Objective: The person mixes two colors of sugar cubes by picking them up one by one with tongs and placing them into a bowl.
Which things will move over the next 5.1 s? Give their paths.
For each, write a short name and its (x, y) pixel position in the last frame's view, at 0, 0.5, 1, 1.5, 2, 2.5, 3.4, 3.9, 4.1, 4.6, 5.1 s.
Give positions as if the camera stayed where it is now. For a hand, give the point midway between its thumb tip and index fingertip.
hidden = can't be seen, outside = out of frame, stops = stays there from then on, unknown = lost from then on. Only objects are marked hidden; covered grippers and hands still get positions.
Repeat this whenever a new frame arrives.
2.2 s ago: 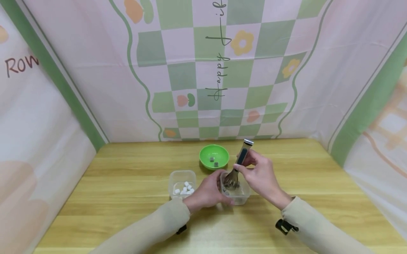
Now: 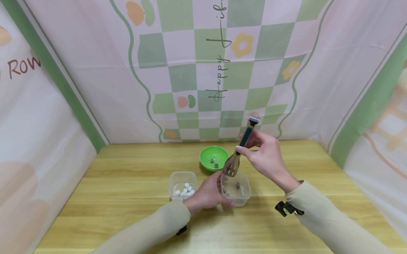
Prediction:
metal tongs with dark grip: (242, 146) (240, 147) (241, 141) (241, 133) (233, 134) (231, 137) (250, 138) (248, 156) (244, 162) (237, 167) (238, 164)
brown sugar cube: hidden (228, 171) (225, 166) (224, 158) (219, 157) (217, 161) stops
right hand: (247, 143) (246, 144) (247, 138) (247, 131) (240, 132) (237, 134) (255, 136) (252, 155) (249, 160) (242, 165) (243, 163)

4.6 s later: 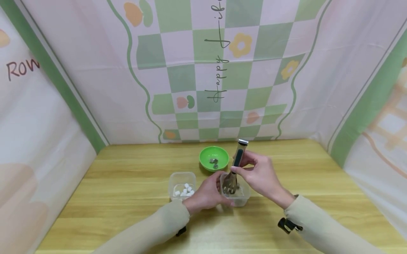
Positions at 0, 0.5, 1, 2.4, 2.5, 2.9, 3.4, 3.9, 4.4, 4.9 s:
metal tongs with dark grip: (236, 167) (237, 164) (234, 166) (235, 166) (236, 166) (242, 164) (253, 151) (249, 137) (234, 135) (236, 135)
brown sugar cube: hidden hidden hidden hidden hidden (231, 188) (234, 177) (229, 162) (219, 160) (221, 159)
right hand: (241, 165) (242, 163) (240, 164) (241, 165) (241, 165) (246, 162) (258, 149) (254, 134) (240, 133) (241, 133)

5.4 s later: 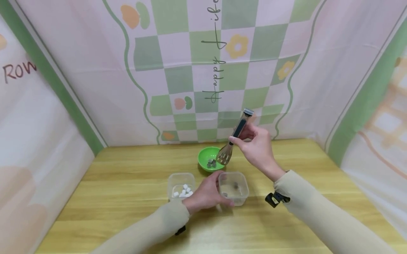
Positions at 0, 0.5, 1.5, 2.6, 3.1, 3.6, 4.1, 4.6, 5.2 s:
metal tongs with dark grip: (235, 137) (248, 151) (234, 168) (234, 168) (234, 168) (240, 162) (248, 149) (244, 137) (232, 134)
brown sugar cube: (225, 194) (225, 194) hidden hidden (227, 191) (227, 187) (229, 176) (226, 164) (218, 159)
right hand: (241, 135) (253, 149) (239, 167) (239, 166) (239, 166) (244, 161) (252, 147) (248, 134) (238, 132)

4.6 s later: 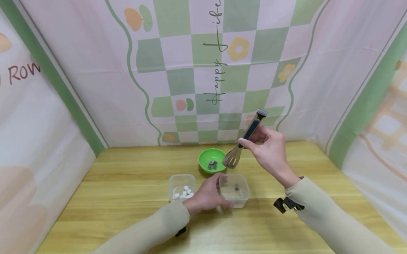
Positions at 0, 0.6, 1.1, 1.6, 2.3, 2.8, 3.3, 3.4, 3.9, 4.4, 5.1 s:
metal tongs with dark grip: (245, 139) (233, 136) (230, 137) (240, 138) (243, 163) (237, 169) stops
brown sugar cube: (227, 165) (219, 160) (217, 162) (216, 168) (216, 168) (216, 168) hidden hidden hidden hidden hidden
right hand: (249, 135) (239, 133) (236, 135) (244, 136) (248, 162) (242, 169) stops

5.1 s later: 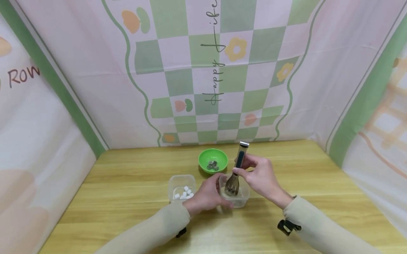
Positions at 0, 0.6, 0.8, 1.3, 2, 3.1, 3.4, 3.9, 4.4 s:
metal tongs with dark grip: (238, 169) (247, 154) (249, 148) (245, 137) (231, 136) (249, 152) (245, 164) (239, 170) (239, 166)
brown sugar cube: (230, 193) (232, 181) (232, 174) (227, 163) (217, 160) (215, 164) (215, 164) hidden hidden
right hand: (242, 167) (252, 152) (254, 145) (250, 133) (238, 133) (253, 149) (250, 162) (243, 170) (244, 164)

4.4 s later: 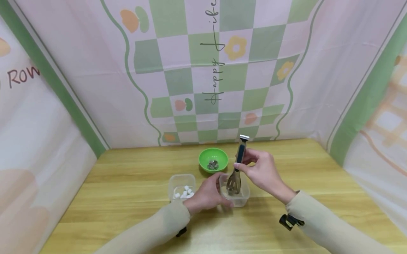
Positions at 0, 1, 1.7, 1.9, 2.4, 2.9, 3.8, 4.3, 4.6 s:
metal tongs with dark grip: (238, 165) (235, 168) (238, 164) (241, 161) (245, 147) (238, 139) (227, 136) (230, 135) (237, 138)
brown sugar cube: hidden hidden (231, 190) (231, 186) (228, 175) (223, 165) (219, 161) (217, 167) (217, 167)
right hand: (243, 163) (241, 166) (243, 163) (245, 158) (250, 144) (242, 135) (233, 135) (235, 134) (241, 136)

